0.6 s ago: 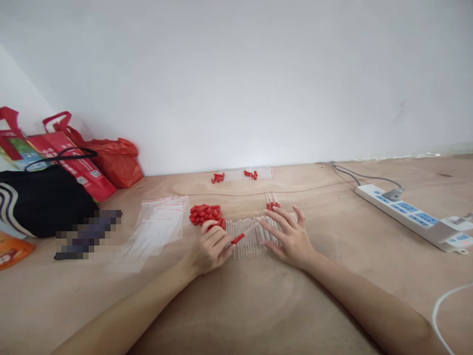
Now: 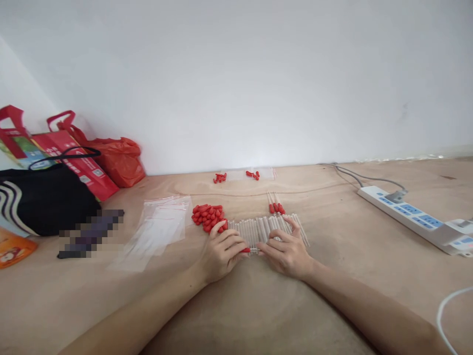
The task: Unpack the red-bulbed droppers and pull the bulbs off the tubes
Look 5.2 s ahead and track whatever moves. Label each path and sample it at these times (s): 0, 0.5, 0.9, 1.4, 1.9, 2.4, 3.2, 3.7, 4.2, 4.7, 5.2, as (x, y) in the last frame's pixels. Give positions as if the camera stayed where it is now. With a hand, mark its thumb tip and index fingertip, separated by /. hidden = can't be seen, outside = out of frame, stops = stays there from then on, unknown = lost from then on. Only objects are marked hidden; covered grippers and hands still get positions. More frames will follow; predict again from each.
red dropper bulb: (245, 250) (229, 248) (196, 202) (194, 201) hidden hidden hidden hidden hidden hidden hidden
clear glass dropper tube: (256, 250) (256, 244) (266, 232) hidden hidden hidden hidden hidden hidden hidden hidden
red dropper bulb: (271, 208) (271, 208) (271, 208) (271, 208) (271, 208) (272, 206) (245, 238) (242, 248) (245, 260) (205, 221) (200, 210)
clear glass dropper tube: (269, 198) (269, 198) (269, 198) (269, 198) (269, 198) (269, 197) (257, 234) (255, 248) (255, 260) (284, 227) hidden
left hand: (246, 253)/(248, 250) (226, 246)/(233, 245) (198, 204)/(197, 195) (204, 198)/(201, 204) (211, 193)/(211, 196) (277, 212)/(268, 213) (237, 240)/(238, 241) (244, 254)/(246, 242) (241, 259)/(244, 262) (207, 227)/(212, 216) (211, 210)/(208, 209)
right hand: (263, 250)/(257, 249) (269, 243)/(264, 242) (271, 230)/(265, 230) (255, 248)/(256, 238) (257, 246)/(260, 235) (292, 212)/(291, 219) (265, 242)/(261, 226) (261, 248)/(258, 246) (264, 259)/(263, 260) (286, 225)/(279, 221) (286, 228)/(280, 226)

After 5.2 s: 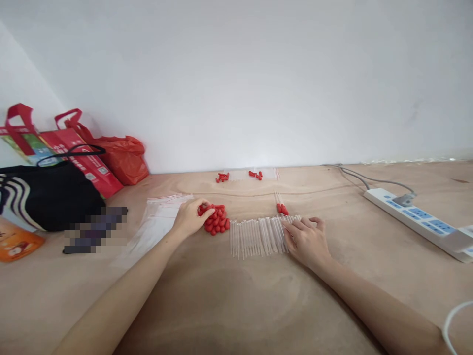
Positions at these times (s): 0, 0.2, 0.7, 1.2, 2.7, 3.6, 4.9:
red dropper bulb: hidden hidden (281, 208) (282, 205) (246, 261) (183, 211) (190, 217)
clear glass dropper tube: hidden hidden (279, 199) (280, 196) (257, 261) (292, 229) hidden
left hand: (213, 209)/(210, 208) (212, 209)/(209, 208) (243, 205)/(241, 205) (291, 210)/(282, 214) (244, 258)/(247, 261) (191, 209)/(190, 211) (233, 247)/(241, 247)
right hand: (289, 229)/(283, 226) (283, 232)/(282, 228) (291, 220)/(289, 223) (305, 210)/(300, 218) (265, 259)/(265, 260) (297, 226)/(292, 223) (292, 199)/(296, 208)

